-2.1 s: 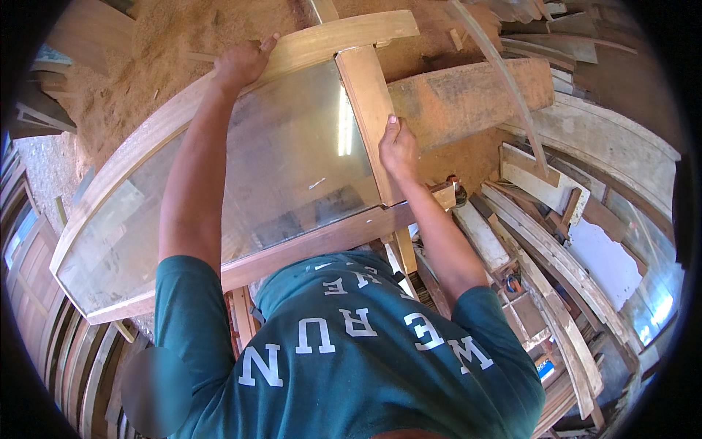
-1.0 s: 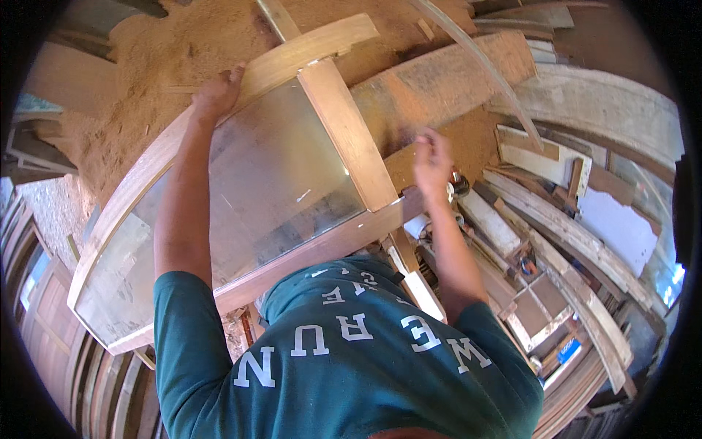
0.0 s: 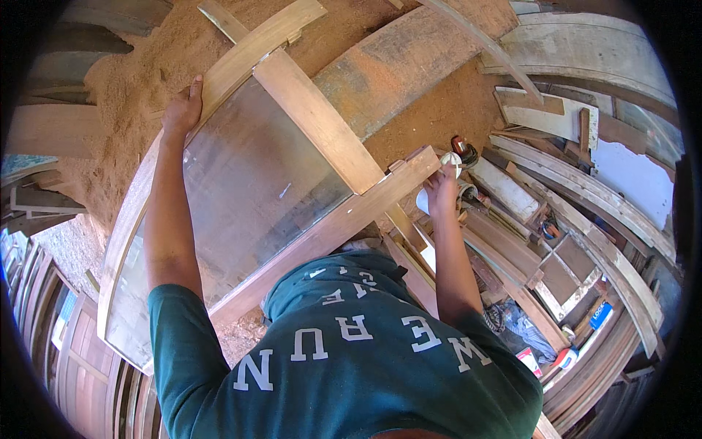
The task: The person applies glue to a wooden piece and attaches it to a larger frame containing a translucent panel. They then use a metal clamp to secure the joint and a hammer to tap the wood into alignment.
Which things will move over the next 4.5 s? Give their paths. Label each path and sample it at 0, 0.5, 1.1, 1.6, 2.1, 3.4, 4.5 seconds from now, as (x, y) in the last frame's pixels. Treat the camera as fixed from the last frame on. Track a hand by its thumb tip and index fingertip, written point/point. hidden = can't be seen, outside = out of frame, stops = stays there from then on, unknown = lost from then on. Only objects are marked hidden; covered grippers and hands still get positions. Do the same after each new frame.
wooden frame with glass panel: (219, 192) (224, 191) (222, 194) (225, 188) (223, 191) (200, 200) (206, 196)
left hand: (200, 79)/(188, 90) (211, 76)/(187, 88) (218, 80)/(192, 84) (214, 80)/(192, 87) (214, 81)/(189, 87) (223, 83)/(196, 92) (222, 86)/(197, 94)
right hand: (452, 163)/(437, 163) (356, 214)/(350, 205) (358, 209)/(354, 200) (389, 219)/(375, 213) (370, 195)/(350, 191) (309, 126)/(326, 84) (305, 81)/(314, 75)

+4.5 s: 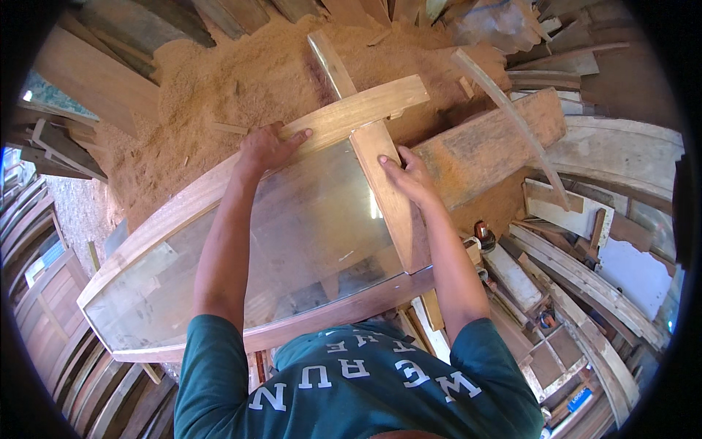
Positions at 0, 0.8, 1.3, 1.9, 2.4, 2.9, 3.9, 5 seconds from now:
wooden frame with glass panel: (261, 236) (266, 228) (278, 239) (294, 237) (300, 240) (289, 238) (270, 244) (372, 422)
left hand: (310, 134)/(276, 128) (309, 135)/(276, 130) (302, 133)/(268, 123) (304, 127)/(277, 123) (303, 126)/(271, 120) (302, 128)/(275, 121) (297, 145)/(273, 127) outside
right hand: (388, 157)/(393, 151) (387, 155)/(385, 150) (432, 187)/(428, 181) (398, 294)/(390, 280) (400, 296)/(392, 268) (398, 288)/(387, 273) (395, 220)/(406, 208) (461, 199)/(453, 194)

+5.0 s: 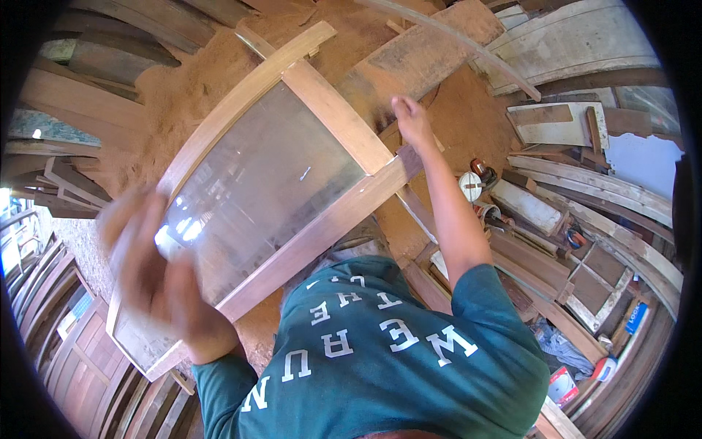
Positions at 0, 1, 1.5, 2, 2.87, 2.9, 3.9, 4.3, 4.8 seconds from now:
wooden frame with glass panel: (230, 203) (242, 201) (225, 216) stops
left hand: (179, 246)/(159, 198) (227, 134)/(210, 116) (225, 200)/(208, 182) (231, 241)/(214, 226) (242, 257)/(225, 241) (242, 258)/(225, 242) (292, 312)/(285, 307) (275, 310)/(279, 312) (192, 150)/(187, 146)
right hand: (395, 99)/(391, 101) (384, 88)/(382, 89) (407, 184)/(401, 157) (402, 184)/(390, 165) (396, 178)/(375, 172) (397, 177)/(376, 170) (316, 101)/(310, 92) (422, 171)/(431, 148) (402, 217)/(421, 188)

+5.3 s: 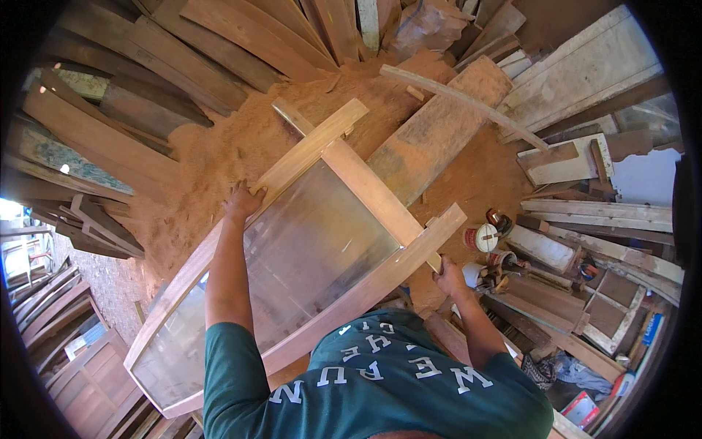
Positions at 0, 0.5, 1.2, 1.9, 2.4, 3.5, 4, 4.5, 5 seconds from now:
wooden frame with glass panel: (269, 263) (268, 265) (390, 239) stops
long wooden support slat: (371, 189) (367, 192) (395, 227) stops
left hand: (265, 189)/(242, 178) (260, 193)/(243, 185) outside (451, 358)/(464, 351) (477, 337)/(483, 328) (497, 319)/(501, 317) (510, 353)/(519, 348) (511, 357)/(518, 350) (500, 342)/(510, 337)
right hand: (435, 274)/(439, 262) (428, 279)/(434, 262) (419, 332)/(424, 323) (413, 367)/(408, 368) (453, 365)/(451, 364) (432, 350)/(428, 350) (422, 359)/(418, 357) (484, 365)/(485, 366) (503, 352)/(505, 351)

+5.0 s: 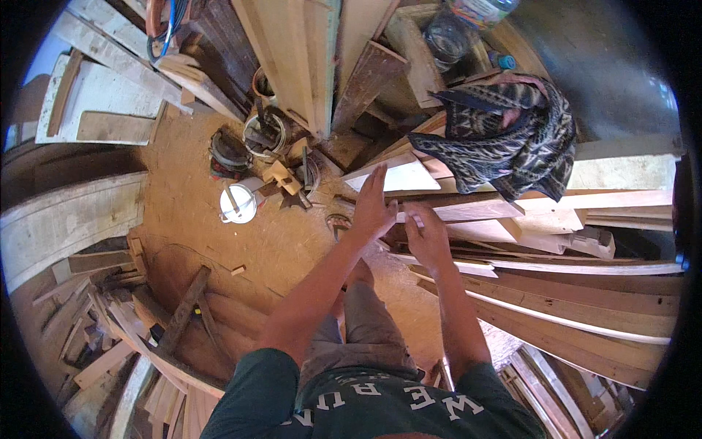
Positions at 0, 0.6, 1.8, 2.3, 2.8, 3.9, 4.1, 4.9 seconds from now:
metal bar clamp: hidden hidden (333, 172) (318, 306) (338, 396) outside outside (289, 428)
left hand: (392, 201)/(383, 167) (309, 328)/(301, 319) (318, 324)/(316, 319) (317, 298)/(349, 286) (340, 358)/(344, 347) outside outside/(327, 438) (288, 420)/(286, 411)
right hand: (409, 217)/(408, 205) (376, 92)/(386, 79) (330, 166)/(344, 175) (292, 334)/(308, 332) outside (372, 438)/(375, 431) (354, 431)/(360, 426) (313, 429)/(319, 426)

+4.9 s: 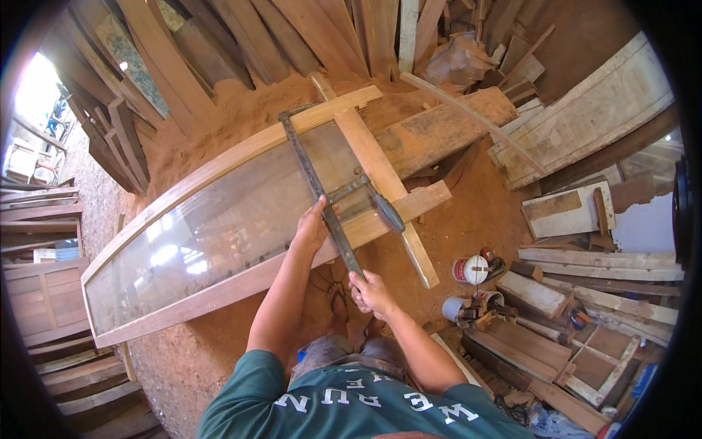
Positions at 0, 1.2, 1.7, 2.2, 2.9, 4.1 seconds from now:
metal bar clamp: (320, 198) (323, 212) (321, 210) (322, 214) (325, 215) (319, 218)
left hand: (322, 199)/(330, 202) (347, 255)/(352, 260) (347, 262)/(351, 264) stops
right hand: (352, 273)/(353, 285) (349, 283)/(346, 282) (349, 282)/(345, 282) (376, 294)/(381, 289) (408, 285)/(402, 287) (384, 297)/(389, 295)

